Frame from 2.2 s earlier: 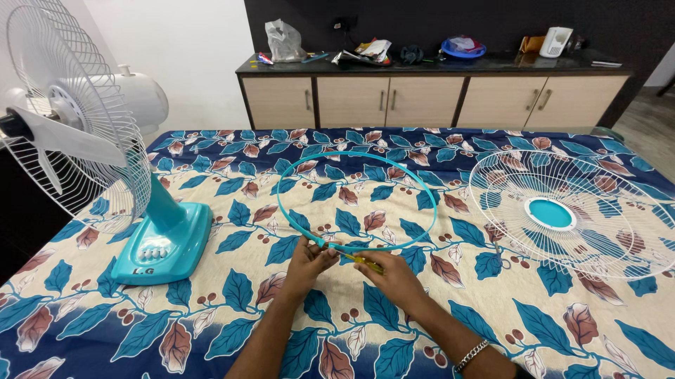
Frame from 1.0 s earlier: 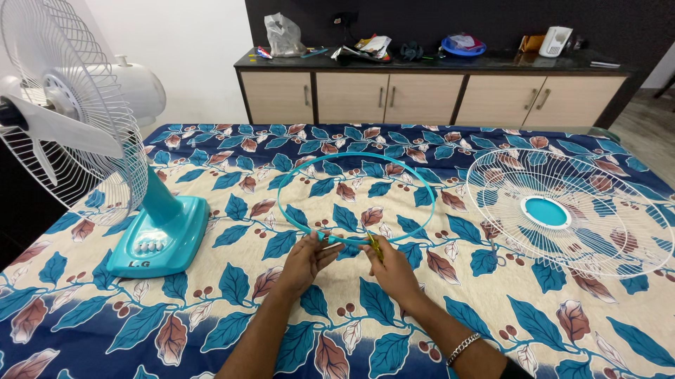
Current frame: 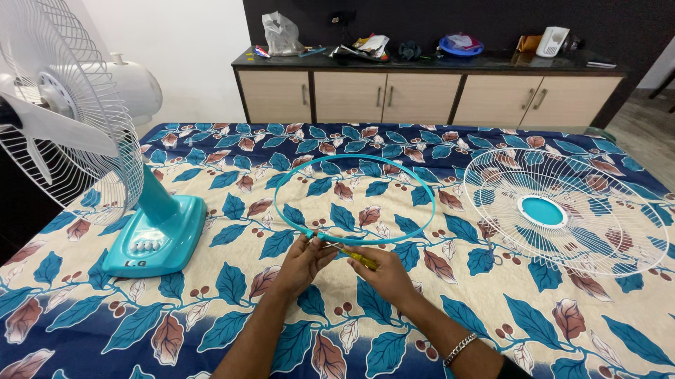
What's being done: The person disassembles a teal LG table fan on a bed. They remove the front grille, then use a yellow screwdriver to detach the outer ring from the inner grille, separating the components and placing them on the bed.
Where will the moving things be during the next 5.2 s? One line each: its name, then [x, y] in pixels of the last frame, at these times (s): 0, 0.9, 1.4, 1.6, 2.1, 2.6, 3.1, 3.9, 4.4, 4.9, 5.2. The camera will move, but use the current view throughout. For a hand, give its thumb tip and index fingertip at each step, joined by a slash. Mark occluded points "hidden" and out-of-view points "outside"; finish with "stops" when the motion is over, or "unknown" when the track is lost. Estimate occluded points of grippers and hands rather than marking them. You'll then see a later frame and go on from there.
yellow screwdriver: [359, 258] [359, 258] [361, 258] [359, 255] [359, 257] [359, 258] [360, 255] [366, 267] [387, 250] [404, 267] [415, 277]
left hand: [317, 239]/[324, 235] [322, 242]/[329, 239] [323, 243]/[329, 241] [324, 244]/[328, 241] [326, 246]/[331, 244] [326, 245]/[331, 242] [328, 245]/[333, 245] [323, 291]/[324, 277] [323, 302]/[324, 292] [339, 275]/[336, 271] [345, 267]/[342, 261]
right hand: [349, 263]/[346, 249] [350, 263]/[346, 250] [352, 260]/[348, 249] [351, 262]/[351, 250] [352, 263]/[354, 254] [354, 265]/[350, 251] [352, 261]/[361, 257] [362, 276]/[364, 264] [388, 261]/[386, 244] [383, 246]/[387, 239] [355, 260]/[344, 268]

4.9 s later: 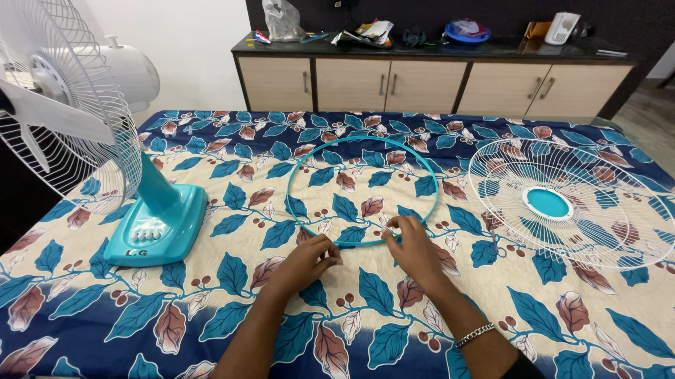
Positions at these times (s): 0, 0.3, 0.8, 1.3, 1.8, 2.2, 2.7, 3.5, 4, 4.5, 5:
teal plastic fan ring: [363, 191] [361, 190] [360, 189] [359, 194] [345, 196] [340, 196] [337, 198] [338, 199] [332, 198] [331, 198] [321, 196]
yellow screwdriver: [404, 255] [415, 266] stops
left hand: [338, 263]/[335, 259] [345, 255]/[342, 249] [335, 254]/[327, 227] [322, 254]/[325, 245] [334, 256]/[334, 251] [338, 258]/[333, 255] [334, 261]/[339, 255] [338, 263]/[337, 259] [344, 262]/[333, 259] [351, 262]/[348, 247] [340, 252]/[336, 244]
right hand: [382, 235]/[387, 228] [354, 249]/[343, 256] [356, 251]/[356, 250] [356, 258]/[357, 252] [356, 257]/[356, 253] [358, 251]/[357, 247] [358, 250]/[358, 249] [359, 250]/[358, 250] [358, 250]/[359, 249] [357, 249]/[354, 244] [369, 250]/[369, 244]

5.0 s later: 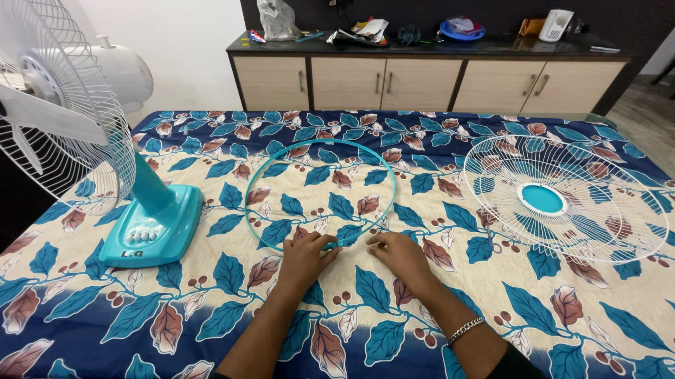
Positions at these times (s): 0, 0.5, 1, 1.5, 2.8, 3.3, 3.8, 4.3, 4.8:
left hand: [339, 252]/[335, 243] [347, 260]/[348, 246] [347, 262]/[348, 249] [345, 265]/[343, 255] [341, 263]/[339, 248] [342, 257]/[337, 251] [349, 254]/[341, 248] [345, 251]/[340, 246] [322, 246]/[328, 229]
right hand: [368, 249]/[368, 243] [356, 257]/[356, 251] [356, 261]/[354, 249] [355, 261]/[351, 252] [347, 260]/[349, 255] [347, 253]/[346, 254] [348, 247]/[350, 252] [354, 241]/[355, 244] [397, 215]/[395, 219]

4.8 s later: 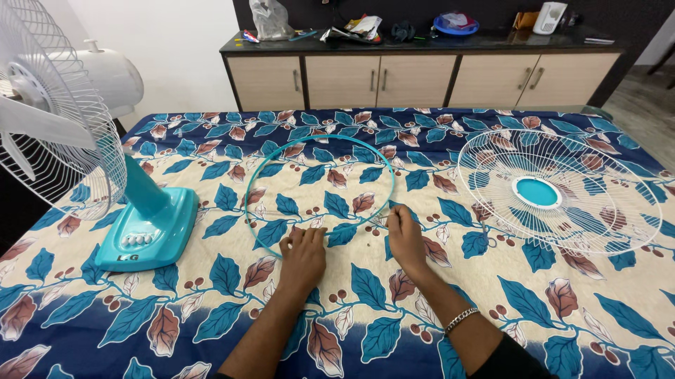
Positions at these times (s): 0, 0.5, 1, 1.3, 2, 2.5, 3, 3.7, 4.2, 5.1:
left hand: [317, 245]/[323, 228] [356, 241]/[357, 237] [368, 242]/[365, 239] [366, 233]/[365, 230] [321, 222]/[320, 220] [322, 225]/[323, 219] [324, 224]/[324, 217] [327, 232]/[330, 223] [326, 230]/[324, 216] [328, 234]/[328, 223]
right hand: [392, 212]/[389, 216] [393, 212]/[390, 218] [390, 214]/[387, 216] [376, 220]/[370, 225] [340, 230]/[340, 227] [338, 224]/[336, 219] [335, 229]/[332, 223] [337, 232]/[334, 227] [335, 232]/[332, 227] [340, 228]/[336, 228]

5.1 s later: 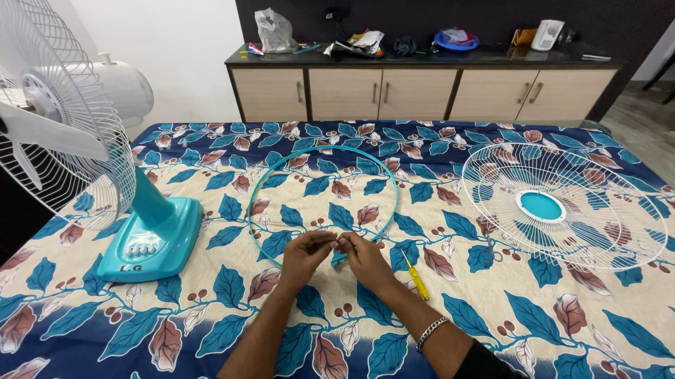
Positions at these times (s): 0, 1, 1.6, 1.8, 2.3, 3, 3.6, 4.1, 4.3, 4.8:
left hand: [330, 247]/[331, 236] [332, 244]/[322, 222] [333, 245]/[324, 222] [334, 245]/[324, 222] [334, 247]/[327, 224] [333, 245]/[336, 240] [333, 244]/[333, 238] [335, 247]/[334, 240] [336, 248]/[336, 241] [337, 251]/[339, 243]

